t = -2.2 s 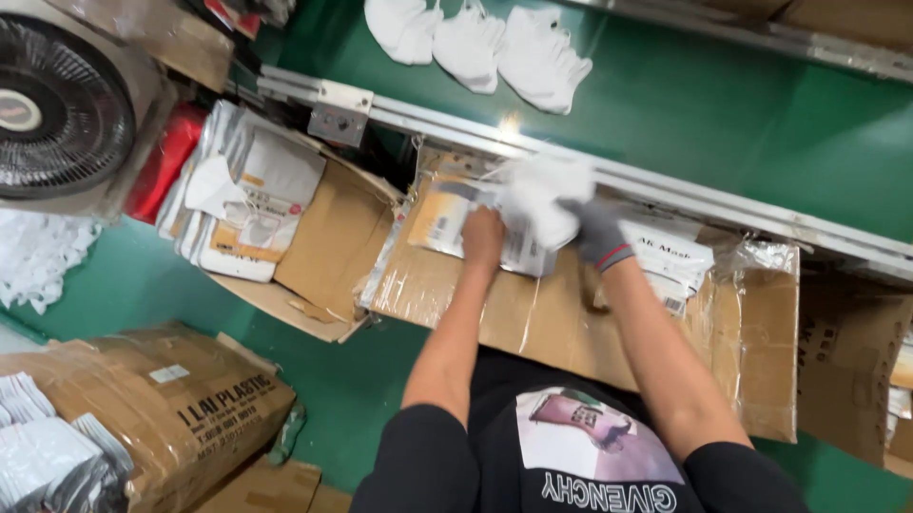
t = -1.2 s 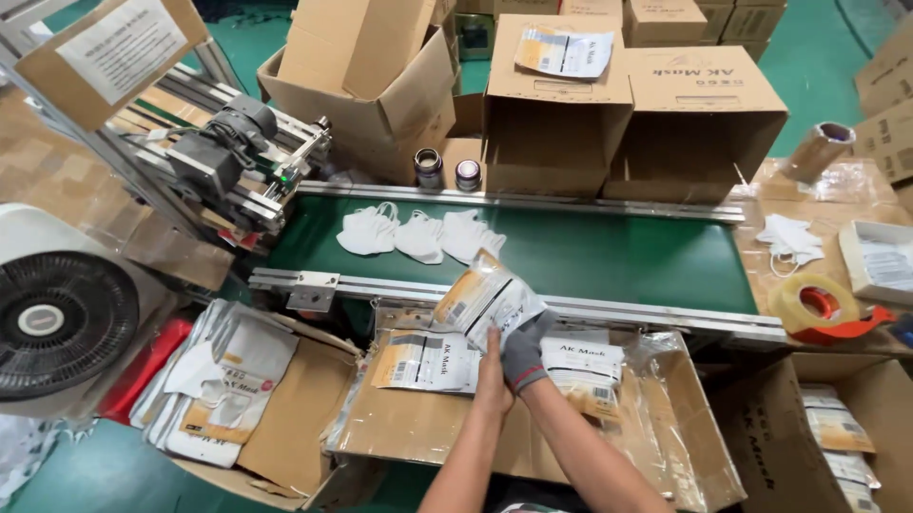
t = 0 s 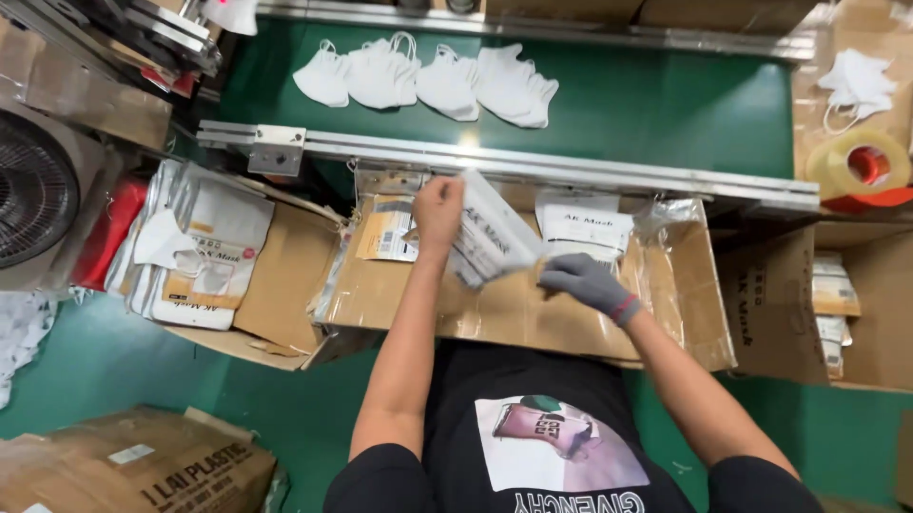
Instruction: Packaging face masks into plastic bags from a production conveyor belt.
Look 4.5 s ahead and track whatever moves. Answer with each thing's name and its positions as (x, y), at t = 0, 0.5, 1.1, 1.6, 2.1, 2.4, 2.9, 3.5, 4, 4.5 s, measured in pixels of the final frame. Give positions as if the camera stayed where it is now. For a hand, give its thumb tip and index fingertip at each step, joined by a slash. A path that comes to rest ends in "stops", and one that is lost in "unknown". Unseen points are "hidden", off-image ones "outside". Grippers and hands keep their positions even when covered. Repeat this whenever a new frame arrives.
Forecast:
AK Mask plastic bag: (489, 232) (589, 261) (587, 252) stops
stack of white masks: (515, 87) (515, 87) (526, 38) (581, 11) (542, 11) (559, 9) (477, 32) (479, 61) (568, 24) (481, 157)
AK Mask plastic bag: (388, 229) (388, 229) (388, 229) (388, 229) (388, 229) (388, 229) (388, 229) (388, 229) (437, 213) (436, 217)
left hand: (461, 179)/(460, 187) (509, 209)/(506, 203) (482, 97)/(471, 91) (547, 93)/(541, 85) (521, 90)/(518, 83) (409, 76)/(383, 58) (469, 107)/(444, 79) (476, 118)/(450, 66) (439, 230)/(437, 233) (442, 226)/(442, 217)
right hand: (544, 270)/(540, 273) (604, 276)/(630, 263) (526, 85)/(565, 93) (582, 67)/(583, 61) (546, 65)/(545, 60) (565, 69)/(570, 59) (504, 73)/(517, 32) (494, 116)/(493, 71) (527, 108)/(533, 102) (495, 187)/(488, 182)

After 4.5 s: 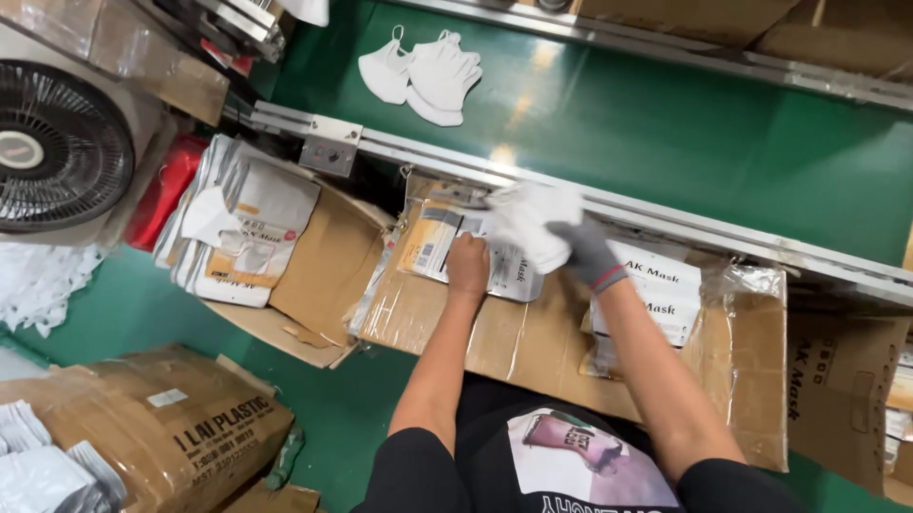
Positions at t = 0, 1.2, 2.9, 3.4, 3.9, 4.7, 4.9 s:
AK Mask plastic bag: (478, 254) (523, 202) hidden hidden (627, 271) stops
loose white mask: (208, 217) (208, 217) (208, 217) (203, 247) (294, 241) (529, 219) (535, 188)
stack of white masks: (442, 80) (442, 80) (442, 80) (442, 80) (442, 80) (559, 104) (598, 95)
left hand: (483, 252)/(485, 242) (531, 238)/(547, 228) (498, 232)/(475, 213) (260, 237)/(221, 218) (280, 235)/(249, 227) (515, 198)/(513, 196) (518, 166)/(520, 165)
right hand: (547, 230)/(540, 219) (563, 243)/(563, 214) (750, 269)/(746, 253) unknown

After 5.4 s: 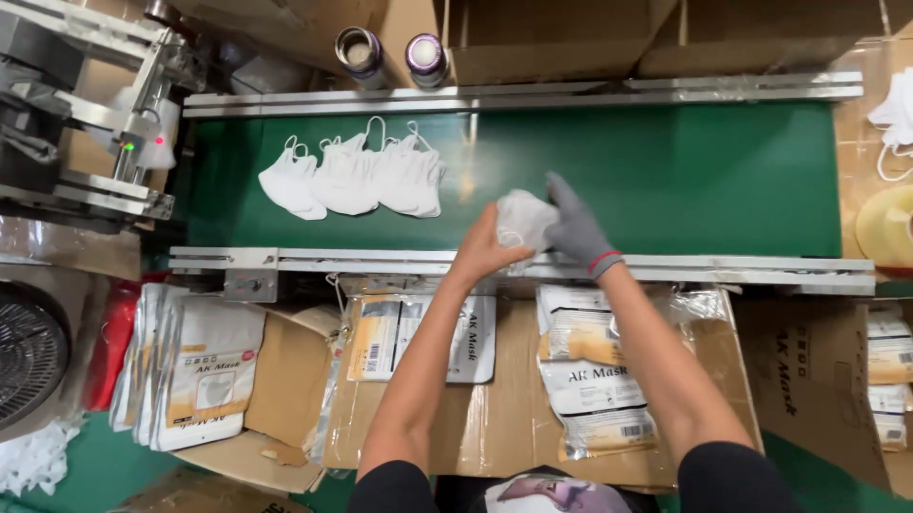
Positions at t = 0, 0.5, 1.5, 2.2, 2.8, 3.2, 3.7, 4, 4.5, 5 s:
stack of white masks: (525, 224) (687, 149) outside stops
stack of white masks: (409, 178) (409, 178) (409, 178) (535, 159) (506, 146) (545, 209) (554, 205) (554, 197) (447, 143) (440, 196)
left hand: (529, 248)/(506, 211) (598, 231)/(573, 194) (593, 239)/(586, 215) (472, 161)/(471, 168) (523, 196)/(519, 183) (506, 241)/(466, 204) (508, 237)/(470, 201) (482, 198)/(463, 197) (476, 164)/(462, 141) (439, 201)/(422, 180)
right hand: (542, 237)/(540, 190) (694, 173)/(691, 156) (593, 122)/(596, 118) (527, 148)/(537, 133) (504, 160)/(507, 144) (545, 224)/(553, 204) (554, 218)/(560, 196) (553, 201)/(558, 184) (476, 154)/(459, 156) (495, 197)/(510, 146)

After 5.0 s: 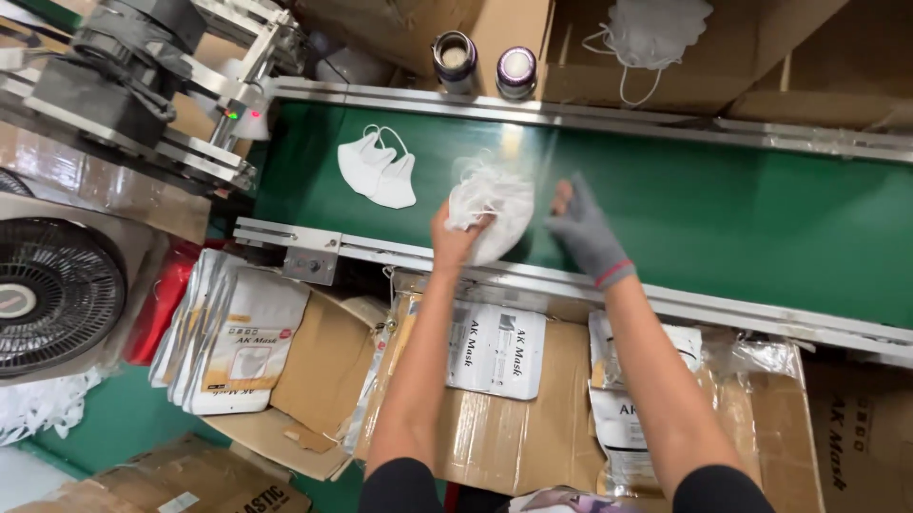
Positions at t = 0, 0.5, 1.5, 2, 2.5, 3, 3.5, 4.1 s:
stack of white masks: (489, 211) (503, 245) (515, 310) (503, 318) hidden hidden hidden hidden
AK Mask plastic bag: (478, 346) (478, 346) (470, 346) (451, 361) (511, 314) (513, 405) (547, 438) (680, 427)
left hand: (493, 217)/(478, 194) (512, 267)/(489, 211) (475, 338)/(473, 333) (502, 335)/(502, 332) (524, 353)/(541, 346) (504, 344)/(501, 335) (530, 382)/(522, 382) (579, 391)/(585, 388)
right hand: (549, 221)/(570, 172) (516, 255)/(523, 202) (529, 315)/(519, 303) (512, 337)/(534, 310) (533, 338)/(531, 315) (554, 374)/(561, 363) (534, 382)/(539, 377) (713, 442)/(717, 403)

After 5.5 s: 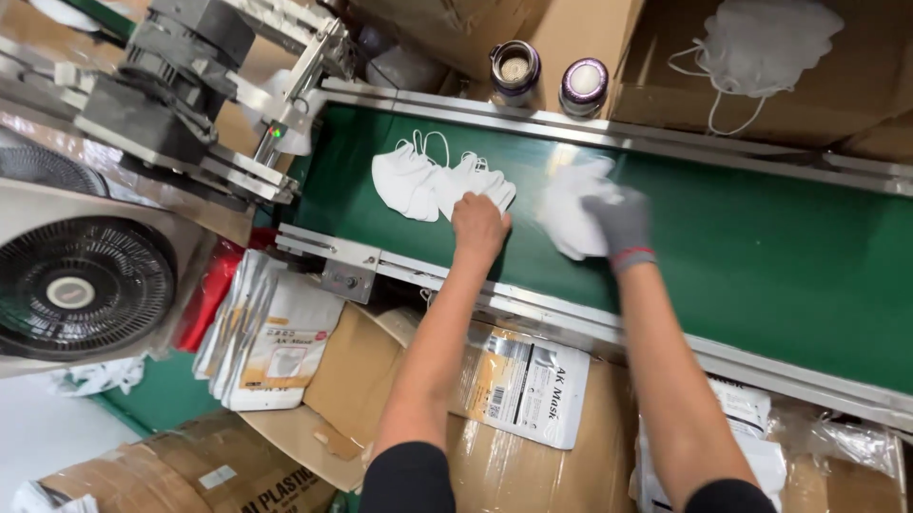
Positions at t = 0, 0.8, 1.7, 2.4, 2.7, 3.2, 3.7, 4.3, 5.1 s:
stack of white masks: (578, 208) (641, 308) (658, 370) (657, 365) (641, 347) (640, 391) (687, 356) (606, 285) (674, 512)
left hand: (509, 213)/(481, 208) (587, 262)/(566, 237) (594, 294)/(565, 263) (574, 290)/(556, 268) (571, 288)/(552, 268) (577, 299)/(556, 278) (513, 206)/(480, 186) (577, 293)/(558, 245) (538, 362)/(527, 356)
right hand: (584, 200)/(596, 194) (653, 260)/(666, 243) (657, 310)/(671, 290) (646, 300)/(664, 287) (641, 294)/(664, 278) (655, 306)/(671, 285) (687, 306)/(702, 275) (592, 263)/(598, 231) (679, 327)/(671, 279)

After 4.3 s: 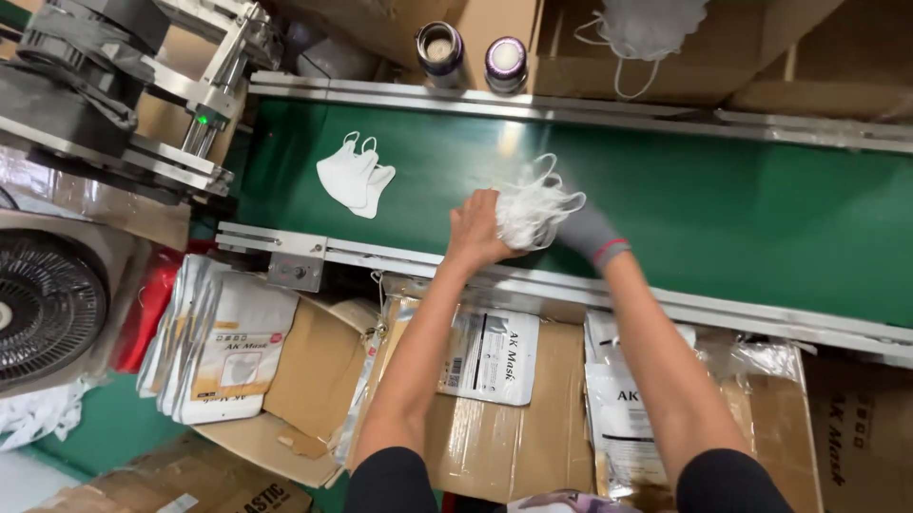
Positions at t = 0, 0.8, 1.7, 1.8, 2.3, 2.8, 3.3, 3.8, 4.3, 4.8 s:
stack of white masks: (532, 211) (603, 200) (491, 340) (500, 343) (564, 345) hidden hidden hidden hidden hidden
AK Mask plastic bag: (478, 353) (478, 353) (432, 358) (431, 346) (552, 300) (554, 338) (556, 415) (502, 384) (642, 370) (624, 371)
left hand: (522, 242)/(500, 198) (491, 308)/(481, 305) (491, 359)/(480, 343) (464, 347)/(463, 346) (538, 388)/(521, 378) (525, 393)/(514, 388) (530, 376)/(528, 372) (463, 328)/(464, 331) (670, 463)/(652, 380) (606, 442)/(592, 361)
right hand: (534, 214)/(538, 185) (595, 240)/(590, 203) (509, 348)/(498, 333) (519, 370)/(512, 346) (569, 341)/(567, 320) (582, 350)/(574, 330) (565, 398)/(595, 398) (571, 450)/(565, 435) (658, 363)/(689, 344) (697, 368)/(682, 377)

